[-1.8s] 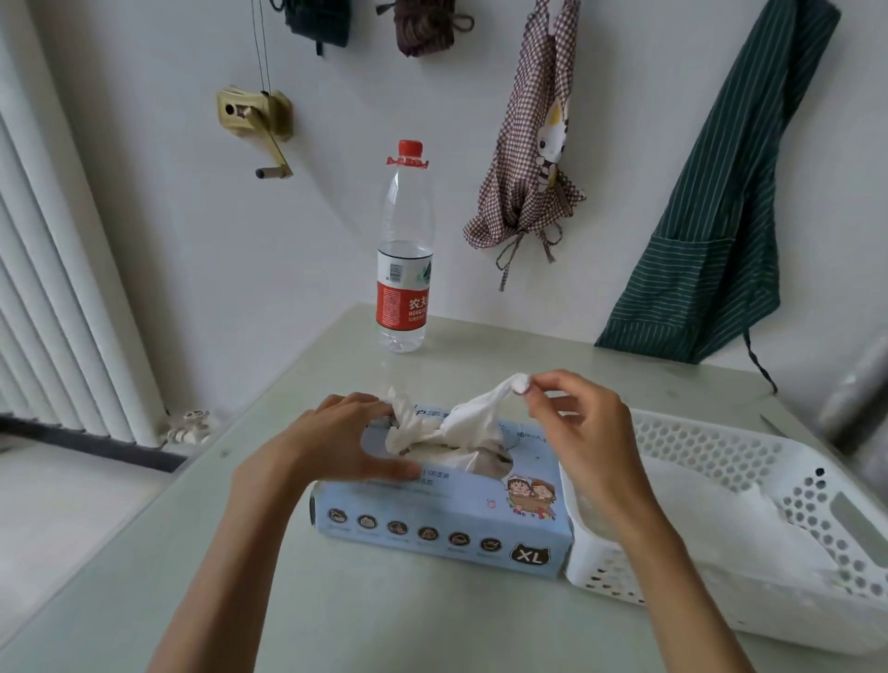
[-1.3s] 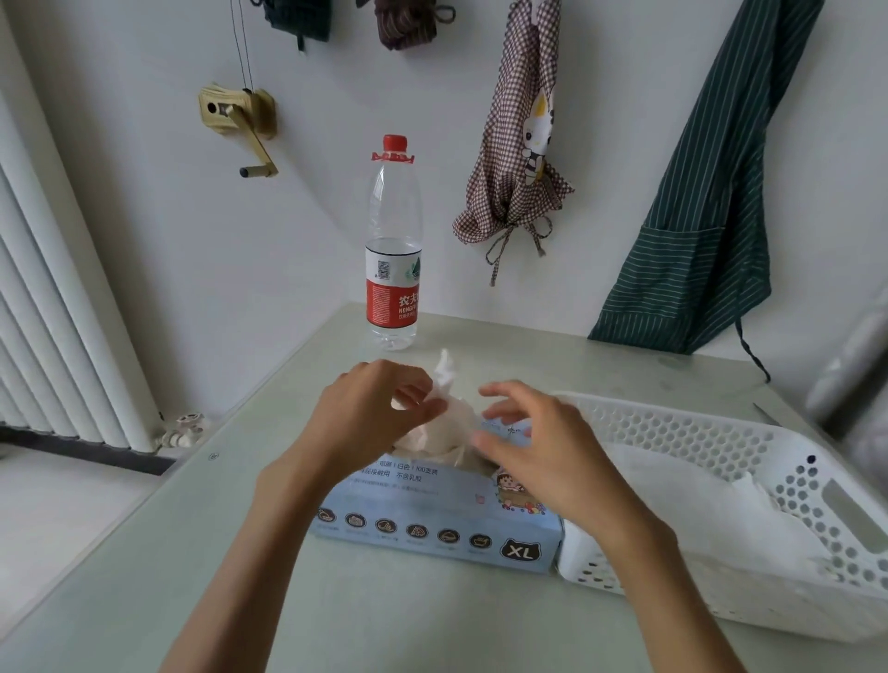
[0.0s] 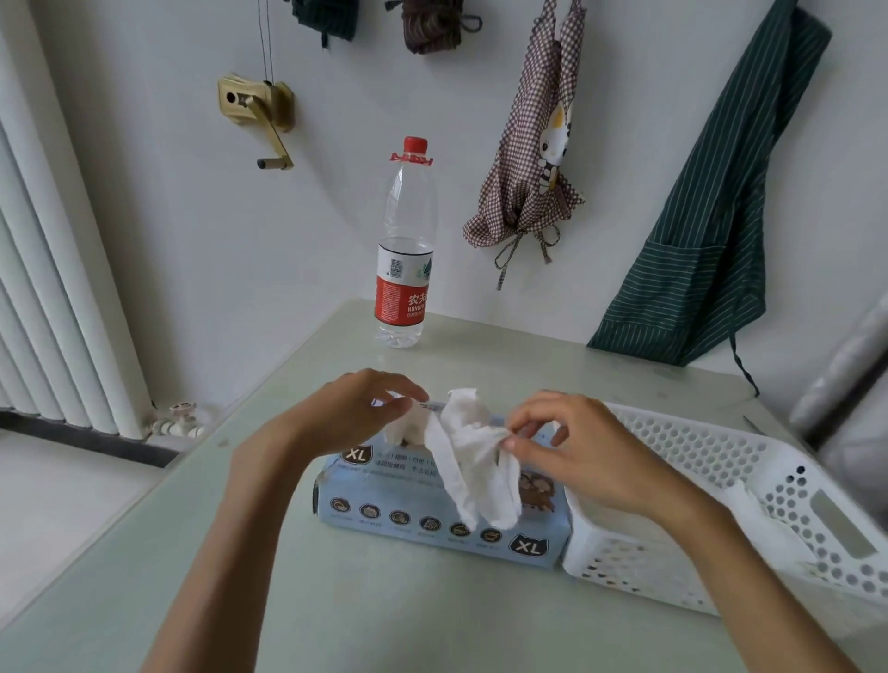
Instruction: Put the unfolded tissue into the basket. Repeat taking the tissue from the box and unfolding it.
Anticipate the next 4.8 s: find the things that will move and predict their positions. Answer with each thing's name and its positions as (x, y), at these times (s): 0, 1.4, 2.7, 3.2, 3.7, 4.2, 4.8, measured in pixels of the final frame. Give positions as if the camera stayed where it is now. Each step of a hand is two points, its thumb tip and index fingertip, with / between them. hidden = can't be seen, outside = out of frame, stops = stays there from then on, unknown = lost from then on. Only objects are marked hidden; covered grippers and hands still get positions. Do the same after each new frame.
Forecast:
white glove-shaped tissue: (472, 461) (552, 454) (737, 421) (766, 383) (660, 421) (674, 501) (678, 502)
left hand: (411, 397)/(432, 397) (560, 409)/(587, 396) (660, 361)/(654, 370) (668, 325)/(660, 334) (599, 332)/(588, 326) (633, 435)/(636, 437) (651, 529)/(616, 510)
right hand: (501, 430)/(498, 433) (653, 483)/(630, 428) (864, 336)/(816, 327) outside/(882, 270) (786, 369)/(839, 376) (782, 469)/(779, 467) (740, 557)/(703, 487)

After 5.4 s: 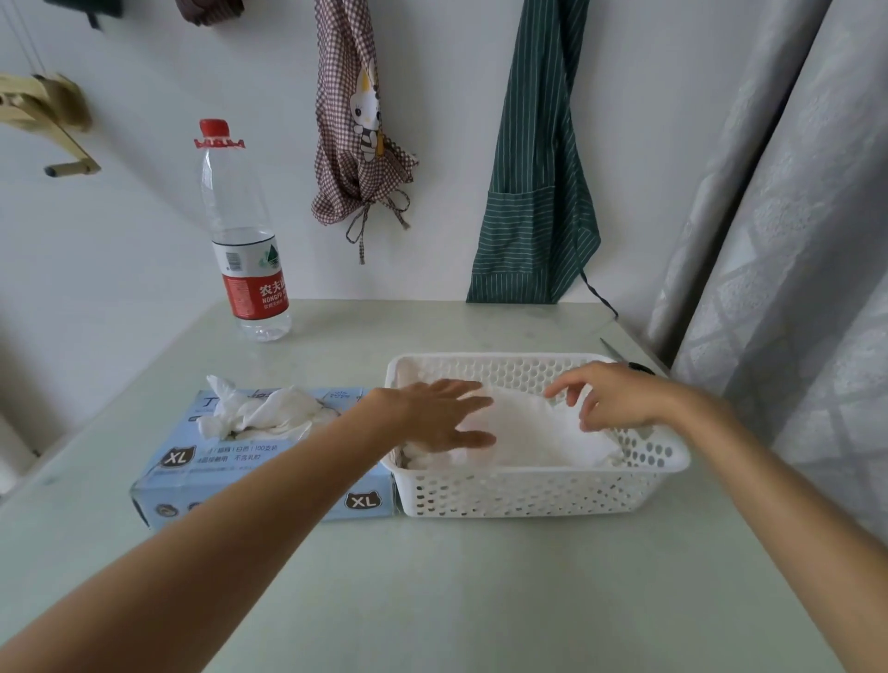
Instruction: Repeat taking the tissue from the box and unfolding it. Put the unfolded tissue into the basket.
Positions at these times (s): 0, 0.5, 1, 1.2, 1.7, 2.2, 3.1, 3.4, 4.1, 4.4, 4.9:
white glove-shaped tissue: (516, 430) (491, 437) (447, 440) stops
white glove-shaped tissue: (264, 412) (264, 412) (264, 412) (264, 412) (299, 411) (323, 400) (334, 413) (337, 416) (343, 340) (360, 362) (410, 371)
left hand: (493, 440)/(490, 394) (458, 471)/(460, 412) (329, 394)/(350, 369) (257, 415)/(260, 389) (243, 446)/(230, 390) (244, 416)/(234, 353) (231, 410)/(228, 396) (253, 371)/(259, 309) (268, 301)/(280, 296) (291, 373)/(293, 357) (272, 439)/(289, 420)
right hand: (582, 428)/(539, 397) (575, 466)/(528, 413) (513, 456)/(494, 441) (421, 396)/(400, 390) (282, 388)/(286, 388) (307, 409)/(318, 400) (323, 376)/(332, 369) (312, 361)/(320, 349) (342, 248)/(341, 243) (346, 293)/(346, 290) (428, 302)/(427, 301)

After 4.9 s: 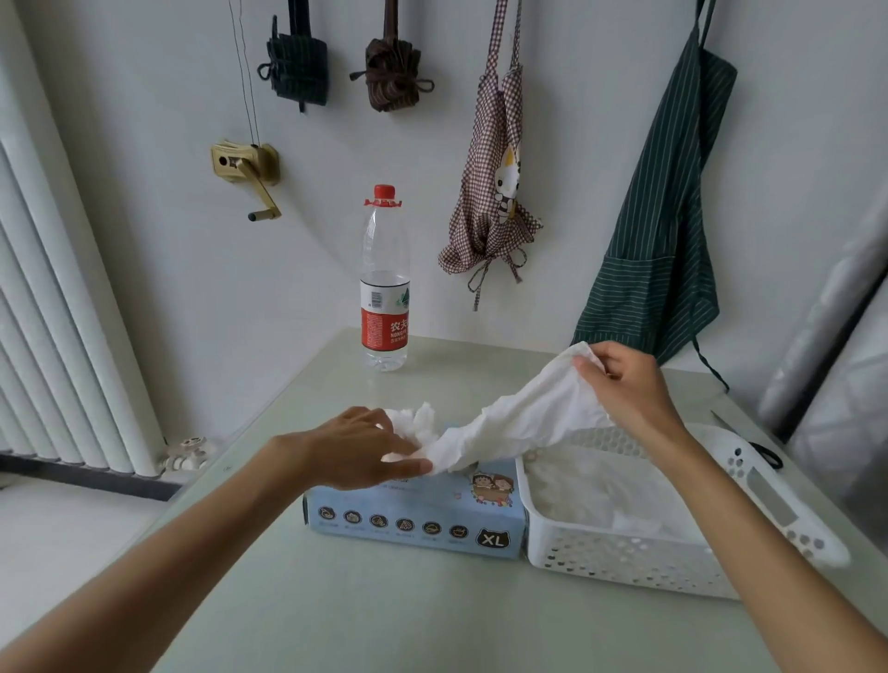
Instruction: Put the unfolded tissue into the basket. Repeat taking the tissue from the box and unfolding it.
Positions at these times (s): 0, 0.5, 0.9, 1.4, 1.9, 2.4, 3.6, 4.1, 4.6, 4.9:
white glove-shaped tissue: (520, 416) (546, 405) (556, 425) (538, 402) (551, 363) (615, 348) (636, 485) (628, 493) (646, 496) (636, 490)
left hand: (427, 462)/(428, 446) (436, 446)/(442, 443) (426, 458)/(431, 448) (472, 395)/(474, 360) (528, 341)/(530, 355) (542, 291)/(551, 312) (641, 420)/(617, 415) (600, 443)/(611, 443) (587, 527)/(591, 469) (600, 505)/(596, 464)
right hand: (574, 358)/(569, 356) (597, 337)/(591, 334) (561, 361)/(553, 358) (531, 338)/(520, 339) (600, 286)/(587, 296) (659, 266)/(653, 276) (715, 446)/(722, 452) (712, 465)/(700, 459) (686, 540)/(665, 475) (693, 529)/(670, 467)

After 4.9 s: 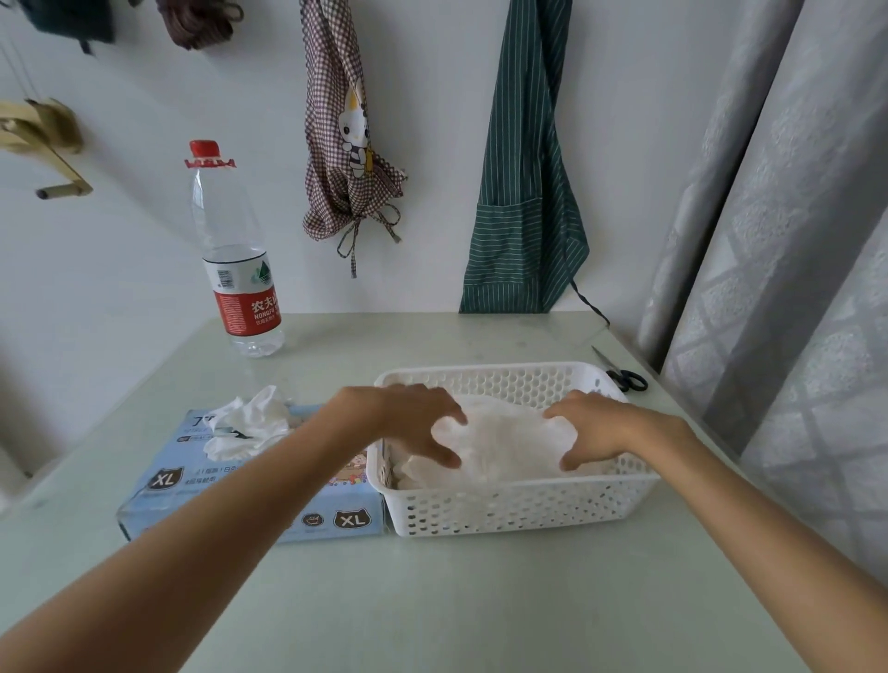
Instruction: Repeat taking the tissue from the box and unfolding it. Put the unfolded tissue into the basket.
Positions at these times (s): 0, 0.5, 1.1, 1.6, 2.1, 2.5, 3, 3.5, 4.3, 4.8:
white glove-shaped tissue: (247, 425) (247, 425) (225, 422) (234, 414) (204, 397) (229, 412) (220, 414) (235, 427) (350, 368) (493, 334)
left hand: (463, 462)/(466, 420) (410, 442)/(415, 443) (217, 425)/(240, 410) (223, 410)/(223, 327) (216, 348)/(231, 377) (220, 386)/(228, 414) (235, 349)/(268, 365) (244, 418)/(257, 378) (369, 335)/(372, 310) (441, 310)/(451, 322)
right hand: (559, 465)/(541, 409) (481, 470)/(478, 466) (225, 432)/(257, 404) (273, 372)/(262, 391) (264, 391)/(273, 381) (318, 361)/(316, 360) (259, 470)/(288, 335) (293, 402)/(301, 388) (384, 265)/(394, 275) (566, 243)/(553, 258)

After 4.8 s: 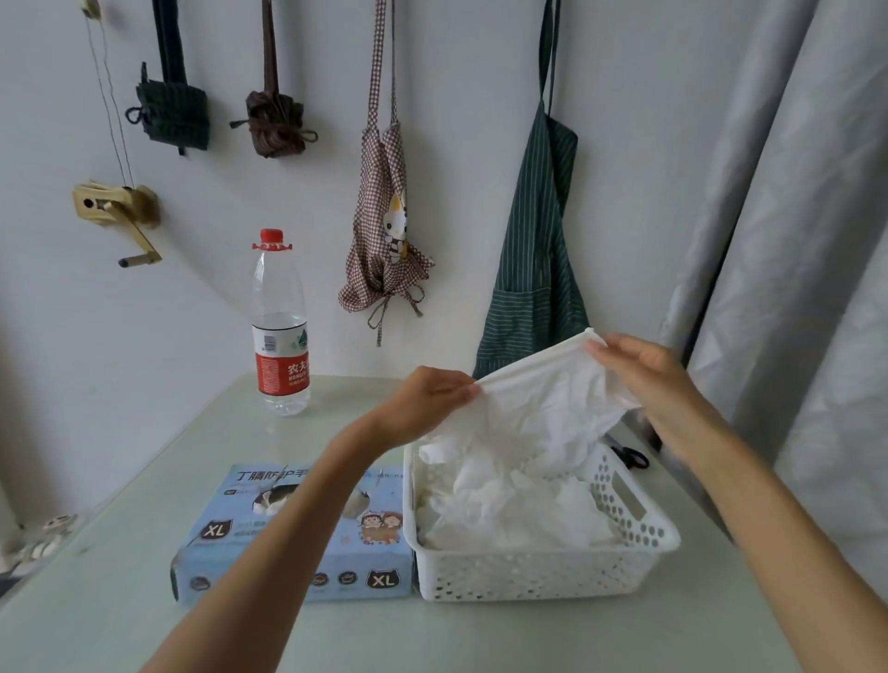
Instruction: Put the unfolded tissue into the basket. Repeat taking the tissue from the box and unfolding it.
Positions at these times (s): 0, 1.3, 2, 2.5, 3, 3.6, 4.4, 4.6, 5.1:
white glove-shaped tissue: (527, 413) (510, 513) stops
white glove-shaped tissue: (319, 497) (319, 497) (319, 497) (319, 497) (296, 485) (303, 461) (299, 479) (308, 457) (359, 443)
left hand: (477, 388)/(483, 398) (503, 514)/(500, 475) (464, 526)/(463, 516) (288, 522)/(273, 455) (274, 528)/(267, 464) (261, 535)/(272, 439) (274, 513)/(274, 462) (274, 508)/(276, 468) (288, 467)/(287, 415)
right hand: (582, 341)/(571, 351) (531, 505)/(534, 466) (521, 545)/(513, 537) (348, 466)/(342, 460) (317, 448)/(322, 451) (343, 392)/(341, 399) (330, 446)/(326, 448) (350, 414)/(344, 417) (388, 405)/(380, 416)

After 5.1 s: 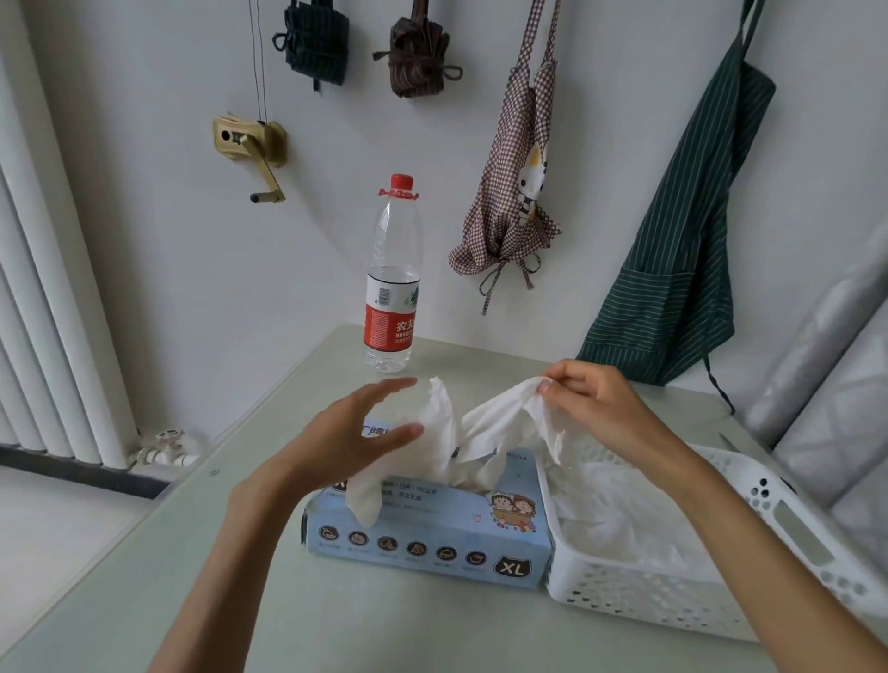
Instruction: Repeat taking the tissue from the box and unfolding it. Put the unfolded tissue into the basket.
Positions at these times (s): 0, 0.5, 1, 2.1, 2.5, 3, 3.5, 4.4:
white glove-shaped tissue: (511, 420) (624, 439) (674, 448) (782, 424) (749, 424) (668, 504) (663, 517) (684, 526)
left hand: (427, 432)/(420, 375) (620, 439)/(588, 399) (624, 418)/(609, 425) (677, 394)/(670, 424) (601, 360)/(618, 350) (595, 429)/(597, 417) (622, 447)/(626, 431) (606, 484)/(611, 481)
right hand: (537, 382)/(527, 393) (620, 391)/(599, 401) (730, 425)/(715, 409) (829, 325)/(794, 334) (823, 359)/(811, 395) (741, 471)/(740, 487) (725, 490)/(726, 460) (671, 550)/(699, 570)

